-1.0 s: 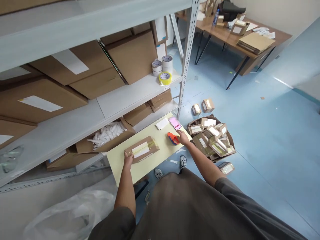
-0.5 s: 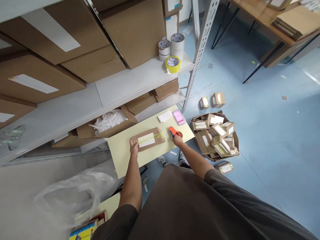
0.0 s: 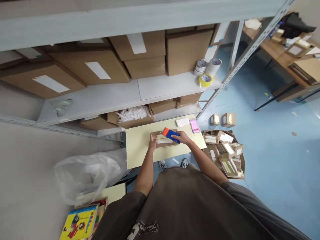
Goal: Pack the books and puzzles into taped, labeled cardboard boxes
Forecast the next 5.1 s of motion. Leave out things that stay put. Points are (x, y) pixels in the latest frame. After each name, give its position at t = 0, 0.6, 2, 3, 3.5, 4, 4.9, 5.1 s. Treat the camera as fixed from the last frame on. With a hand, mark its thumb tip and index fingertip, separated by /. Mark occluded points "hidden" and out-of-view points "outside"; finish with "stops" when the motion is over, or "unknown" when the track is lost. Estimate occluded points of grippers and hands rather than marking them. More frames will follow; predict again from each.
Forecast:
orange and blue tape dispenser: (171, 135) (166, 139) (169, 138) (181, 138) (191, 138) (153, 140) (196, 135) (186, 136)
left hand: (157, 138)/(151, 133) (157, 138)/(159, 138) unknown
right hand: (172, 136)/(175, 138) (165, 140)/(172, 140) (167, 140)/(175, 138) (179, 139)/(185, 137) (188, 139)/(195, 138) (151, 142)/(160, 140) (195, 136)/(202, 138) (183, 136)/(190, 138)

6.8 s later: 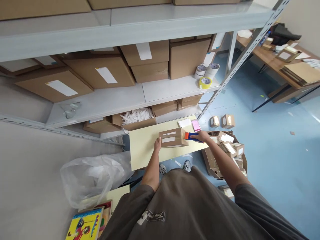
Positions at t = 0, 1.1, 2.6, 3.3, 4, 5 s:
small cardboard box: (172, 138) (168, 138) (166, 129) stops
left hand: (160, 137)/(161, 139) (161, 133)/(157, 130) (165, 143)/(161, 136) (165, 140)/(161, 133) (181, 123)/(179, 122) (184, 118)/(182, 119)
right hand: (190, 136)/(197, 138) (193, 134)/(199, 133) (172, 139)/(172, 138) (180, 136)/(181, 129) (184, 130)/(184, 123) (186, 119)/(186, 121)

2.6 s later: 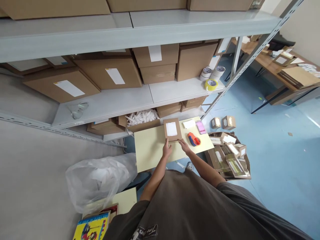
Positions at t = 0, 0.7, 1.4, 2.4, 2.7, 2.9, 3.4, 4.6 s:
white label sheet: (189, 124) (189, 124) (188, 123) (189, 121) (188, 122) (185, 123) (178, 124) (153, 133)
left hand: (172, 143)/(168, 137) (172, 141)/(168, 134) (186, 124)/(184, 123) (190, 119)/(187, 120) (188, 117)/(187, 119) (185, 119)/(185, 120) (176, 121)/(174, 123) (156, 138)/(156, 140)
right hand: (180, 140)/(179, 139) (187, 137)/(187, 130) (189, 131)/(189, 124) (192, 120)/(192, 121) (192, 122)/(189, 119) (191, 122)/(188, 119) (191, 119)/(191, 120) (163, 137)/(164, 139)

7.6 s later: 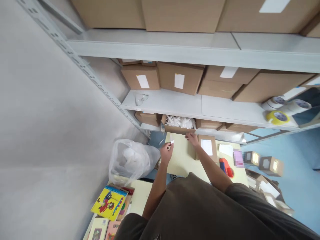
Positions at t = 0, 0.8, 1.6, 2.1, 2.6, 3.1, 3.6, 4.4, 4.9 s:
small cardboard box: (207, 148) (207, 148) (207, 148) (207, 148) (203, 145) (194, 142) (192, 145) (256, 167) (297, 203)
white label sheet: (171, 143) (214, 151) (211, 150) (212, 149) (206, 151) (189, 143) hidden hidden hidden
left hand: (173, 143)/(173, 144) (212, 154)/(210, 156) (209, 154)/(208, 157) (211, 152)/(210, 146) (207, 151)/(205, 144) (192, 149)/(187, 145) (193, 151)/(187, 144) (252, 171)/(247, 159) (294, 201)/(291, 191)

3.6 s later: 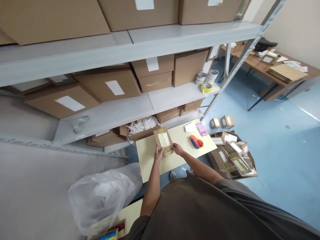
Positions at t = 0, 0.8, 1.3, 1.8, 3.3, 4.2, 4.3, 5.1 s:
small cardboard box: (163, 141) (209, 130) (239, 139) (235, 143) stops
orange and blue tape dispenser: (196, 142) (196, 142) (196, 142) (196, 142) (196, 140) (193, 136) (194, 132) (186, 128)
left hand: (165, 146)/(159, 142) (210, 135)/(205, 128) (242, 139)/(239, 133) (243, 133)/(236, 127) (186, 134)/(182, 130) (186, 136)/(186, 134) (185, 131)/(185, 129) (174, 123)/(177, 125)
right hand: (172, 147)/(172, 147) (219, 143)/(219, 139) (251, 149)/(249, 146) (256, 148)/(256, 146) (200, 135)/(199, 129) (199, 141)/(198, 137) (200, 138)/(199, 134) (188, 133)/(191, 131)

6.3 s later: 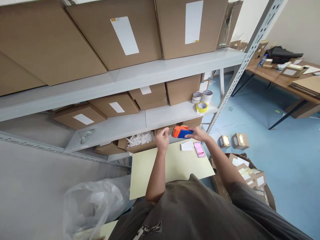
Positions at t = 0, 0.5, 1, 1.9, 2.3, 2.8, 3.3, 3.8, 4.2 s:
orange and blue tape dispenser: (182, 132) (177, 125) (174, 114) (176, 113) (176, 113) hidden hidden hidden hidden
right hand: (185, 137)/(189, 136) (181, 128)/(180, 124) (176, 116)/(174, 113) (161, 154)/(158, 154) (137, 181)/(133, 180) outside outside outside outside

